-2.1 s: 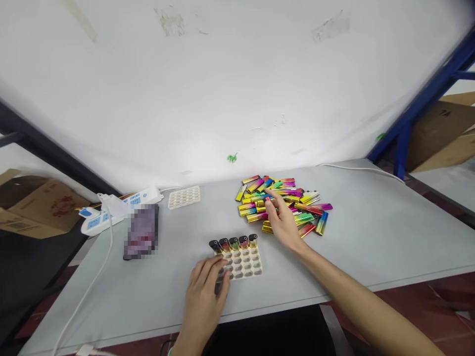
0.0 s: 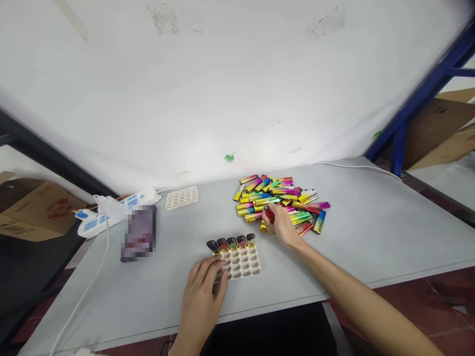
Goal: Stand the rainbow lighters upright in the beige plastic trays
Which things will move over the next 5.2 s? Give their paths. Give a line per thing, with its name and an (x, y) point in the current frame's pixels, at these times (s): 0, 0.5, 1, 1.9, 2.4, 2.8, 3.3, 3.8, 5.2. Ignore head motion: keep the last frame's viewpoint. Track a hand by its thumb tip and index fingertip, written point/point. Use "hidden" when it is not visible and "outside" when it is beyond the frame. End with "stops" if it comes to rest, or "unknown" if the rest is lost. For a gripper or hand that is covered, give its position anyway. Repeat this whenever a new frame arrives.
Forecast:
red and gold lighter: (269, 214) (265, 215) (264, 217) (263, 211) (242, 243) (220, 256) (216, 256) stops
silver and gold lighter: hidden hidden hidden hidden hidden (269, 231) (269, 231) (272, 228) (273, 217)
left hand: (223, 273)/(226, 265) (223, 273)/(226, 264) (223, 274)/(226, 262) (224, 272)/(226, 263) (221, 275)/(224, 264) (215, 274)/(218, 266) (217, 273)/(219, 265) (217, 273)/(220, 265) (232, 283)/(230, 269)
right hand: (267, 201)/(274, 224) (264, 203)/(265, 226) (262, 204)/(261, 226) (264, 203)/(260, 215) (237, 250)/(239, 238) (214, 258)/(213, 250) (215, 257)/(216, 255) (275, 225)/(278, 227) (275, 204)/(280, 229)

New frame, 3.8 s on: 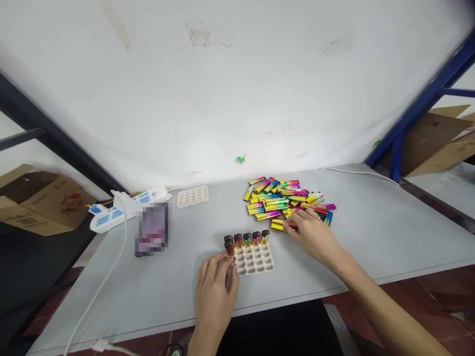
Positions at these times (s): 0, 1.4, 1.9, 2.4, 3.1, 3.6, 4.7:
silver and gold lighter: (283, 225) (286, 214) (285, 216) (286, 216) (285, 218) (283, 218) (281, 220)
left hand: (232, 268)/(234, 260) (246, 277)/(244, 264) (245, 275)/(245, 260) stops
right hand: (286, 223)/(288, 225) (287, 202)/(292, 226) (283, 205)/(290, 227) (285, 205)/(291, 225) (286, 205)/(276, 224) (284, 207)/(276, 225) (281, 210)/(274, 227)

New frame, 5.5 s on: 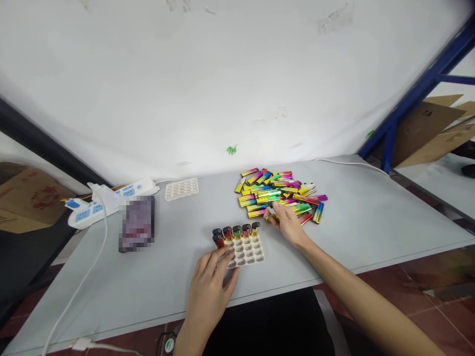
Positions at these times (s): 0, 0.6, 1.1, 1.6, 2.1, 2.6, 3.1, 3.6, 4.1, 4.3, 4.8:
silver and gold lighter: (272, 213) (274, 209) (270, 218) (233, 245) (229, 243) stops
green and gold lighter: hidden hidden hidden (298, 210) (298, 210) (298, 210) (303, 207) (277, 195) (276, 208) stops
right hand: (272, 202)/(265, 219) (275, 198)/(265, 209) (267, 225)/(266, 219) (229, 249)/(232, 241) (224, 245)/(233, 244) (293, 206)/(290, 203) (298, 210)/(297, 204) (267, 195)/(271, 193) (274, 195)/(270, 217) (273, 196)/(276, 222) (274, 197)/(274, 221)

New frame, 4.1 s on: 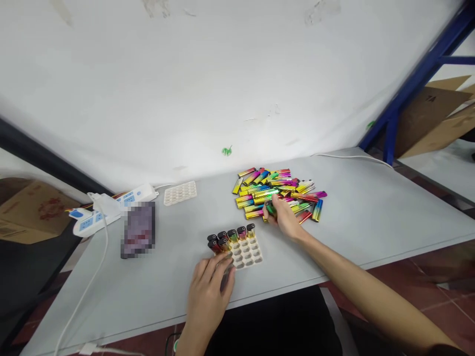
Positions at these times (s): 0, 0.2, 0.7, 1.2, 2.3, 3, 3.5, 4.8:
green and gold lighter: (271, 209) (272, 210) (271, 211) (269, 212) (233, 241) stops
red and gold lighter: (270, 222) (270, 222) (270, 222) (270, 222) (270, 222) (275, 216) (273, 207) (279, 206)
right hand: (268, 195)/(266, 218) (268, 197)/(272, 223) (269, 198)/(270, 222) (270, 204)/(265, 218) (231, 246)/(238, 238) (271, 215)/(276, 215) (264, 210)/(269, 208) (276, 193)/(272, 202)

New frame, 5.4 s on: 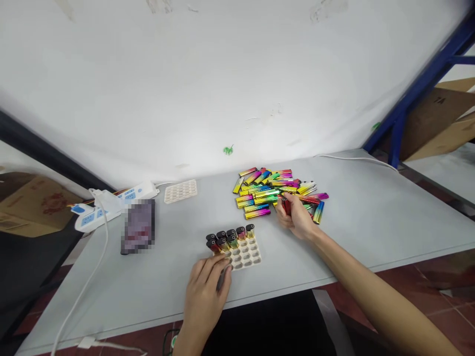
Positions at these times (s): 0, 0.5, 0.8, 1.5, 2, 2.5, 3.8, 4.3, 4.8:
red and gold lighter: (286, 206) (287, 206) (287, 205) (247, 241) (244, 239) (238, 234) stops
red and gold lighter: (298, 224) (298, 224) (298, 224) (298, 224) (298, 224) (298, 224) (267, 206) (275, 196) (274, 202)
left hand: (226, 269)/(231, 263) (227, 269)/(231, 263) (227, 269)/(231, 264) (228, 271)/(231, 265) (228, 271)/(231, 264) (228, 272)/(231, 264) (232, 269)/(231, 261) (196, 251)/(198, 243) (212, 193)/(214, 194)
right hand: (282, 193)/(286, 214) (283, 191)/(287, 213) (285, 190)/(286, 211) (245, 246)/(249, 236) (242, 243)/(248, 236) (264, 238)/(270, 236) (266, 210)/(263, 205) (276, 185)/(265, 195) (273, 191)/(276, 211)

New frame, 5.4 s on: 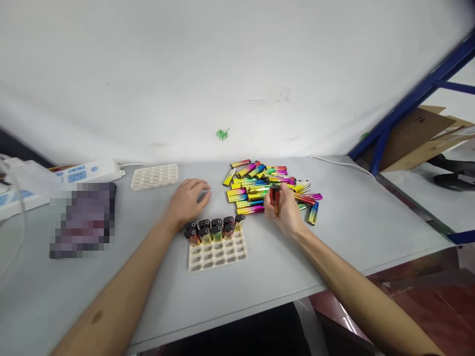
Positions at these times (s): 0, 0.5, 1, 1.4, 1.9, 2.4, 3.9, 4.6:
red and gold lighter: (275, 199) (248, 231) (240, 230) stops
green and gold lighter: hidden hidden hidden (270, 174) (279, 192) (268, 196) (260, 227) (192, 250)
right hand: (277, 182)/(270, 204) (250, 230)/(255, 226) (241, 231)/(249, 221) (270, 189)/(266, 183) (277, 184)/(277, 186) (265, 188)/(264, 196) (257, 231)/(258, 219) (190, 251)/(200, 247)

